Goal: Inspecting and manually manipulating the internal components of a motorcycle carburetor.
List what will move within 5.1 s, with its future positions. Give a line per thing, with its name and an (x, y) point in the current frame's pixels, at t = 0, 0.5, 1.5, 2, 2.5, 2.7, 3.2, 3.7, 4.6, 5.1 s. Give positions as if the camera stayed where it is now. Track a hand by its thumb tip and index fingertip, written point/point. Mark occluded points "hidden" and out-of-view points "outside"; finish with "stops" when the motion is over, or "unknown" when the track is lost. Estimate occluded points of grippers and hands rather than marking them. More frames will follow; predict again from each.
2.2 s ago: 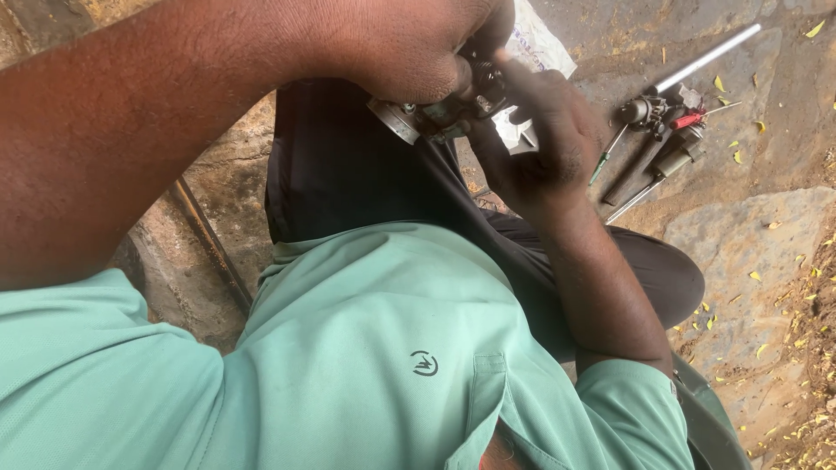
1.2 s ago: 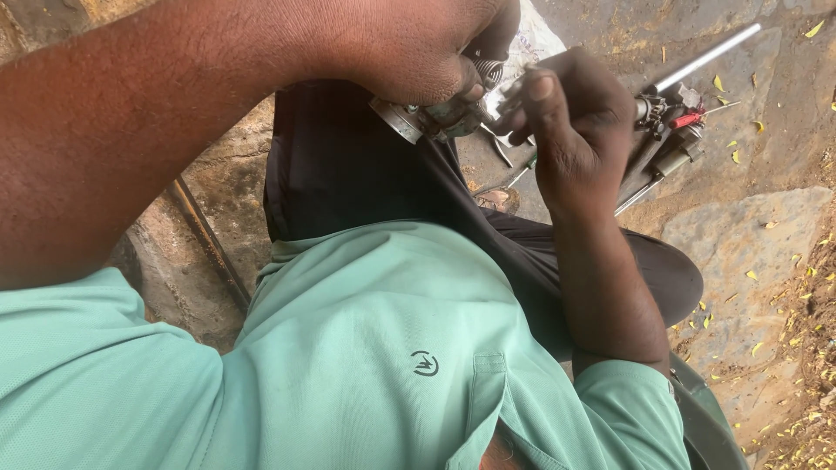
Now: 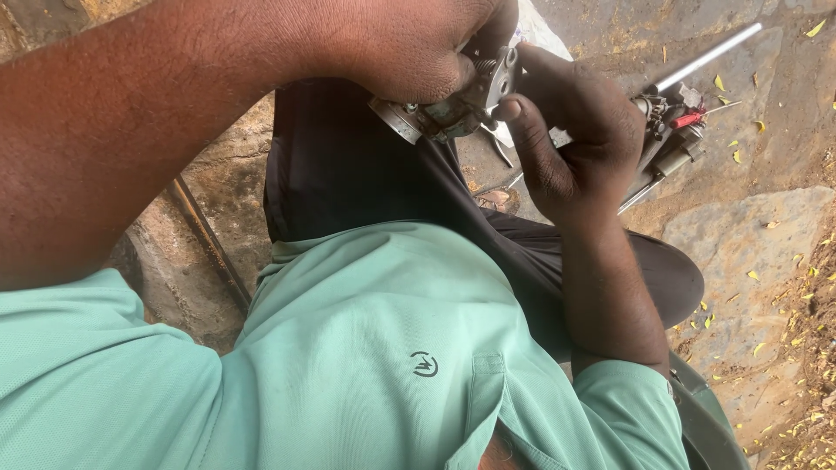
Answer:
metal motorcycle carburetor: (444, 104) (442, 105) (442, 102) (447, 98) (470, 80) (473, 76) (485, 77) (453, 92) (432, 95) (447, 80)
left hand: (467, 78)/(474, 55) (465, 82)/(472, 57) (455, 71)/(473, 48) (461, 73)/(476, 55) (465, 81)/(491, 51) (465, 82)/(498, 49) (469, 83)/(497, 56) (455, 81)/(479, 72) (440, 87)/(477, 53) (523, 36)/(497, 45)
right hand: (502, 106)/(523, 65) (499, 115)/(524, 52) (492, 125)/(525, 66) (482, 120)/(528, 88) (475, 119)/(534, 90) (465, 128)/(525, 102) (473, 119)/(539, 85) (489, 121)/(533, 50) (469, 115)/(507, 68) (491, 85)/(537, 64)

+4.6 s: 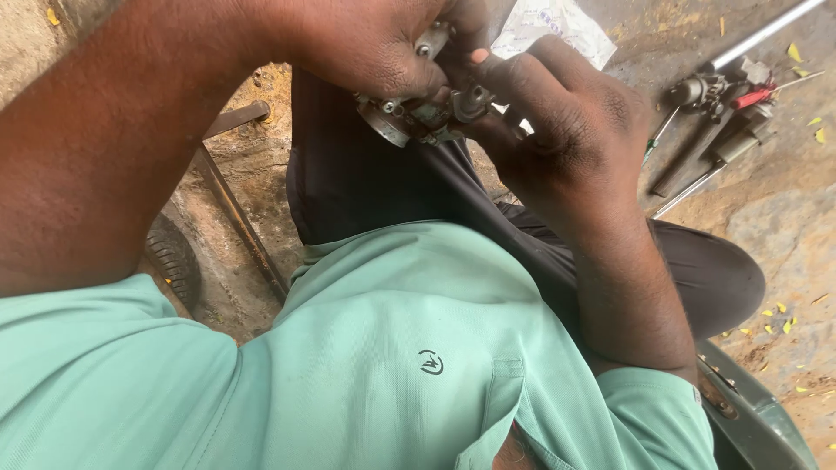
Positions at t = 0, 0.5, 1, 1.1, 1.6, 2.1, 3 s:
metal motorcycle carburetor: (422, 102) (441, 85) (436, 81) (435, 83) (432, 82) (438, 64) (475, 66)
left hand: (435, 92)/(471, 53) (513, 31)/(493, 42) (504, 16)/(490, 28) (498, 16)/(488, 31) (489, 82)/(467, 53) (449, 99)/(437, 36) (468, 122)/outside
right hand: (457, 119)/(483, 70) (484, 85)/(526, 60) (478, 109)/(514, 69) (474, 102)/(510, 66) (467, 98)/(505, 68) (459, 114)/(498, 52) (498, 129)/(511, 58)

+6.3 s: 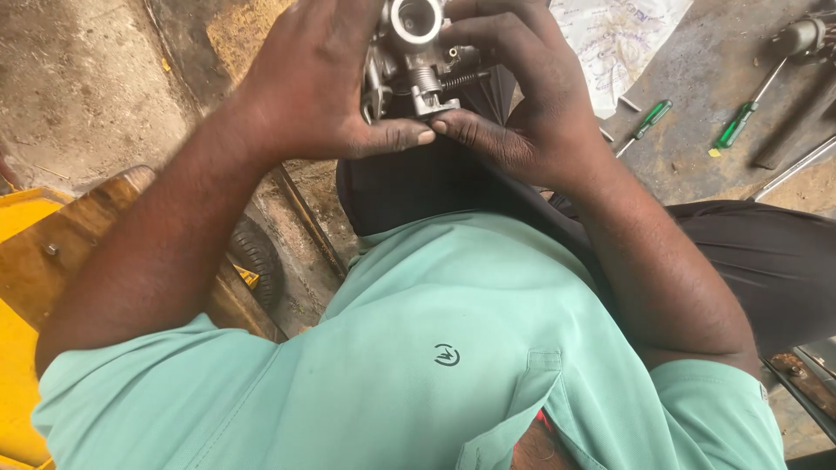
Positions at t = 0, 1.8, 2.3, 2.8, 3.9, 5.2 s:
metal motorcycle carburetor: (415, 55) (400, 90) (392, 76) (397, 96) (386, 95) (399, 76)
left hand: (412, 143)/outside (425, 159)/(385, 15) unknown
right hand: (435, 126)/(458, 36) (411, 148)/(433, 124) (412, 145)/(428, 107) (422, 120)/(422, 41) (396, 87)/(429, 10) (432, 154)/(476, 10)

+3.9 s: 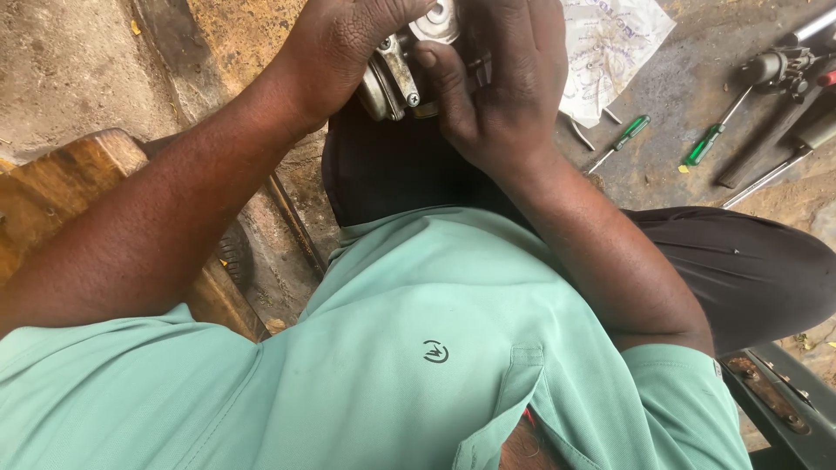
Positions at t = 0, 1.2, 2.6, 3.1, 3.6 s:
metal motorcycle carburetor: (413, 63) (432, 41) (471, 88) (474, 77) (435, 32)
left hand: (415, 1)/(432, 12) (419, 101)/outside (456, 142)/(483, 18) (451, 132)/outside unknown
right hand: (428, 53)/outside (455, 131)/outside (450, 132)/(494, 1) (449, 132)/(495, 2) (433, 108)/outside

